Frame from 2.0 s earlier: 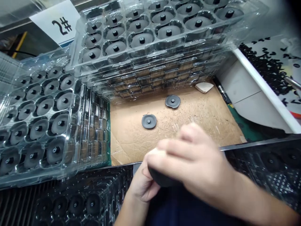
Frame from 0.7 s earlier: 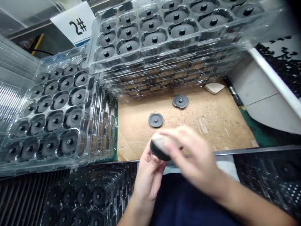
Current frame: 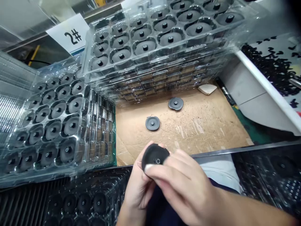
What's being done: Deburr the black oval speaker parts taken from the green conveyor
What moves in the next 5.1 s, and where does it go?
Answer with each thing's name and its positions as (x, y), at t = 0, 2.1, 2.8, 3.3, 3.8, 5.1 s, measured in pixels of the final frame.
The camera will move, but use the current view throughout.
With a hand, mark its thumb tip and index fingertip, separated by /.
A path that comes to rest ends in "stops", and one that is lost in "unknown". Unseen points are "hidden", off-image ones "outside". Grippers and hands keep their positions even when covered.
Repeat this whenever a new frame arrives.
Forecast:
black oval speaker part: (156, 160) (159, 163) (168, 176) (168, 171) hidden (154, 153)
cream triangular sanding pad: (150, 168) (159, 151) (155, 162) (151, 155) (148, 149) (148, 158)
left hand: (162, 164)/(154, 143) (159, 158)/(163, 140) (161, 167)/(168, 157) (161, 176)/(171, 159) unknown
right hand: (160, 167)/(146, 164) (173, 148)/(158, 158) (179, 156)/(160, 155) (169, 156)/(153, 162) (166, 150)/(151, 153) (164, 158)/(148, 160)

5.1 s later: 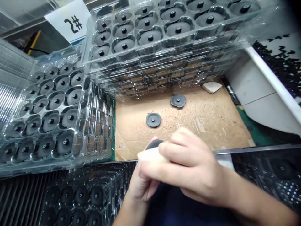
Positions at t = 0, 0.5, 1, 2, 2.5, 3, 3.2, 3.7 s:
black oval speaker part: (156, 151) (163, 161) (161, 160) (157, 158) (165, 171) (159, 190) (156, 203) (167, 213)
cream triangular sanding pad: (150, 155) (178, 145) (155, 172) (154, 168) (165, 147) (171, 136) stops
left hand: (157, 157)/(159, 139) (153, 169)/(162, 143) unknown
right hand: (168, 156)/(151, 158) (181, 143)/(174, 142) (174, 176)/(161, 181) (168, 170)/(153, 167) (166, 158)/(152, 165) (175, 139)/(168, 133) (179, 149)/(170, 148) (186, 192)/(175, 182)

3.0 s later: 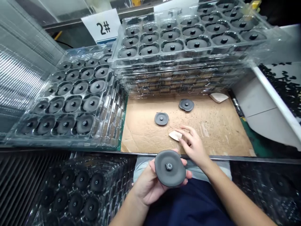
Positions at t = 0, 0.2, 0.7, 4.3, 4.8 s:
black oval speaker part: (170, 168) (166, 179) (171, 193) hidden hidden
black oval speaker part: hidden hidden hidden outside (212, 141)
left hand: (156, 161)/(177, 154) (148, 167)/(174, 162) (179, 208)/(144, 190) (138, 120)/(140, 119) (186, 152)/(190, 141)
right hand: (181, 137)/(175, 131) (184, 146)/(175, 143) (189, 181)/(181, 170) outside (223, 155)/(196, 130)

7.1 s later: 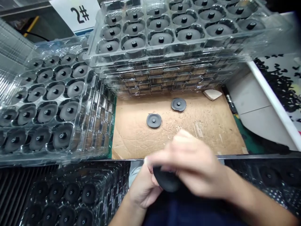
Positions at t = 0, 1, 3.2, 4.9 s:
black oval speaker part: (166, 176) (166, 149) (158, 161) hidden
cream triangular sanding pad: hidden (160, 157) (168, 139) hidden
left hand: (172, 176)/(172, 154) (169, 166)/(164, 141) (149, 174)/(156, 143) unknown
right hand: (170, 160)/(154, 161) (175, 168)/(160, 161) (173, 142)/(160, 143) (181, 155)/(163, 156)

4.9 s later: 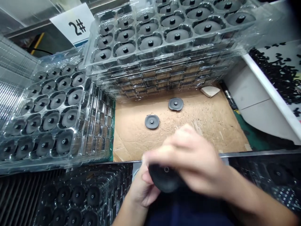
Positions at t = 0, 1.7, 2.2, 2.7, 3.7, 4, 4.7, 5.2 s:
black oval speaker part: hidden (155, 159) (165, 159) (180, 193) hidden hidden (156, 150) (160, 160)
cream triangular sanding pad: hidden (157, 177) (181, 160) (156, 181) (156, 171) (152, 167) (145, 160) (175, 161)
right hand: (168, 154)/(153, 156) (157, 165)/(142, 165) (188, 163)/(172, 158) (165, 172)/(156, 178) (173, 166)/(153, 172) (169, 152)/(153, 156) (160, 163)/(146, 160) (176, 162)/(164, 162)

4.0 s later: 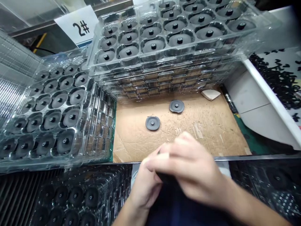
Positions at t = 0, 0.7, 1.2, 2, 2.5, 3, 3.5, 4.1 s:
black oval speaker part: hidden (157, 152) (161, 162) (161, 168) (168, 161) (169, 177) (179, 193) (174, 186)
cream triangular sanding pad: (154, 169) (147, 162) (176, 163) (175, 138) (178, 136) stops
right hand: (171, 154)/(154, 158) (162, 165)/(148, 162) (177, 164)/(165, 164) (180, 135)/(174, 131) (182, 151)/(176, 148) (178, 185)/(171, 177) (193, 204)/(193, 199) (192, 189)/(192, 196)

